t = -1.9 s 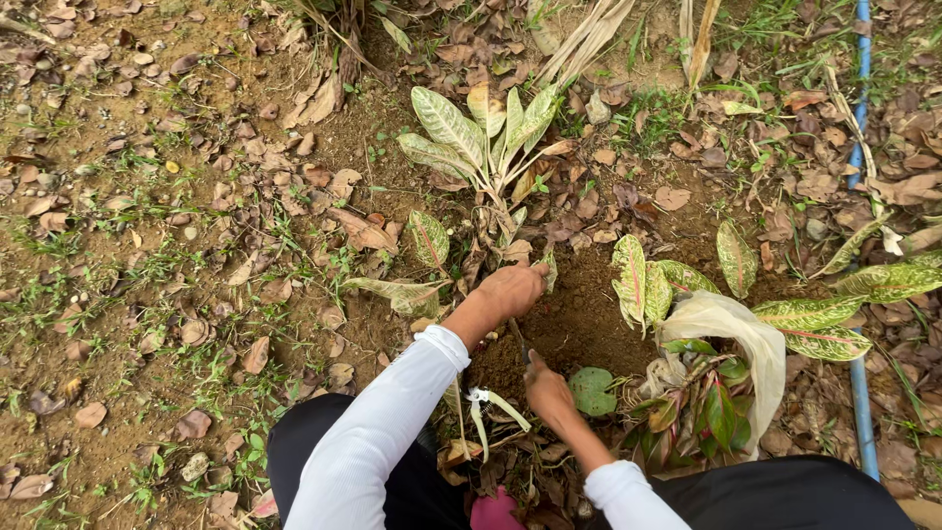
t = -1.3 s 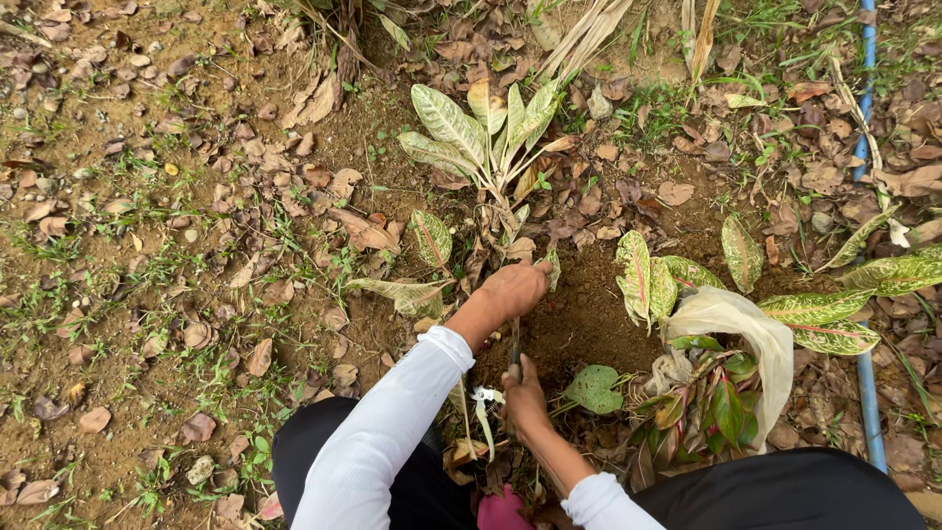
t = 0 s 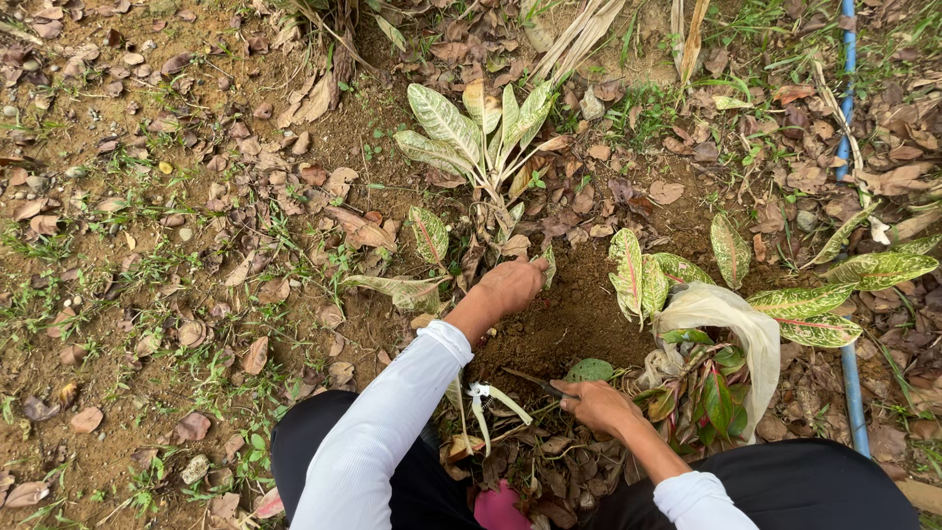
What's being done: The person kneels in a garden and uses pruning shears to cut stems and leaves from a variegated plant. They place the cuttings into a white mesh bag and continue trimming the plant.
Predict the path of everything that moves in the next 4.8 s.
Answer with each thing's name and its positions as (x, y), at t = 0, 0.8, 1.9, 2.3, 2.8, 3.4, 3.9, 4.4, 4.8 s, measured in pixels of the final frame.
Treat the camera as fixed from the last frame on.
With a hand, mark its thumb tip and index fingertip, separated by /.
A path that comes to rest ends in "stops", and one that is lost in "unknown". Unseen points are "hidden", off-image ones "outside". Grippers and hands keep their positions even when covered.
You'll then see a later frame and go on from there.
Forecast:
metal hand trowel: (548, 386) (534, 371) (614, 317) (594, 322) (585, 311) (576, 303) (558, 280) (587, 254) (573, 299)
right hand: (561, 400)/(553, 380) (548, 389)/(542, 375) (626, 326)/(622, 312) (602, 330)/(605, 313) (590, 318)/(592, 300) (585, 317)/(582, 299) (560, 285)/(569, 289) (593, 269)/(591, 260) (580, 312)/(576, 294)

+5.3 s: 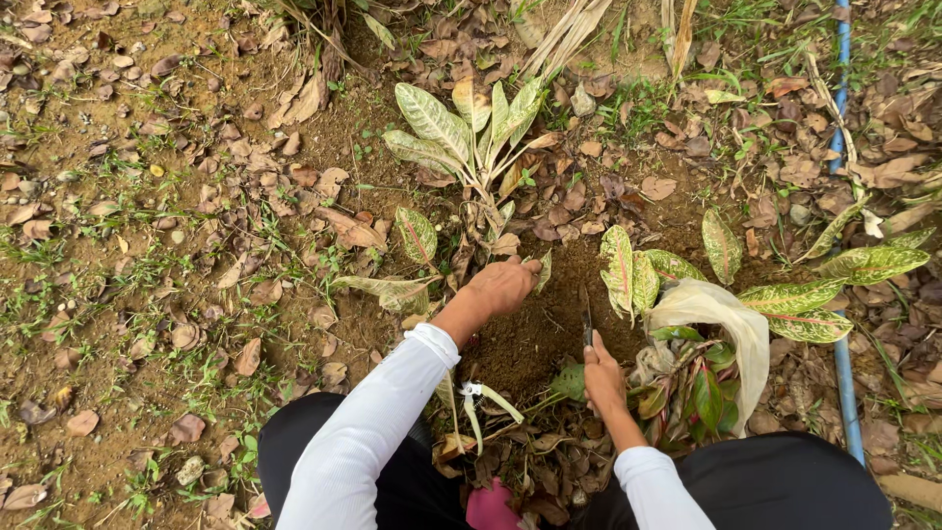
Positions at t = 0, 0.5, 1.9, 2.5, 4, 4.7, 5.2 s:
metal hand trowel: (587, 330) (558, 330) (539, 357) (548, 389) (590, 321) (569, 321) (570, 324)
left hand: (514, 289)/(526, 286) (519, 296)/(559, 272) (481, 361)/(471, 320) (478, 376)/(463, 328) (526, 319)/(494, 273) (524, 313)/(508, 287) (519, 313)/(510, 296)
right hand: (588, 350)/(595, 334) (566, 350)/(572, 327) (549, 374)/(555, 365) (556, 400)/(554, 384) (601, 331)/(600, 322) (573, 336)/(578, 321) (576, 341)/(581, 324)

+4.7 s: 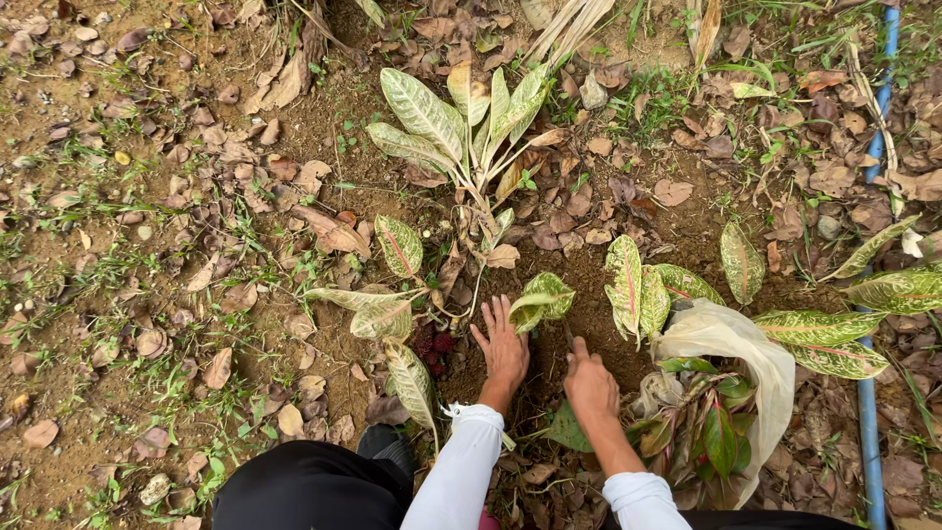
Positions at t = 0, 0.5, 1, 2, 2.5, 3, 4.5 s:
metal hand trowel: (570, 340) (571, 342) (549, 372) (567, 342) (577, 400) (570, 392) (564, 334)
left hand: (522, 328)/(506, 299) (516, 326)/(508, 308) (530, 334)/(505, 279) (518, 350)/(501, 306) (493, 375)/(511, 350) (514, 375)/(515, 359) (528, 356)/(489, 315)
right hand: (573, 357)/(579, 340) (576, 362)/(581, 343) (546, 383)/(547, 379) (566, 354)/(574, 341) (578, 396)/(572, 399) (568, 392)/(565, 382) (568, 350)/(575, 333)

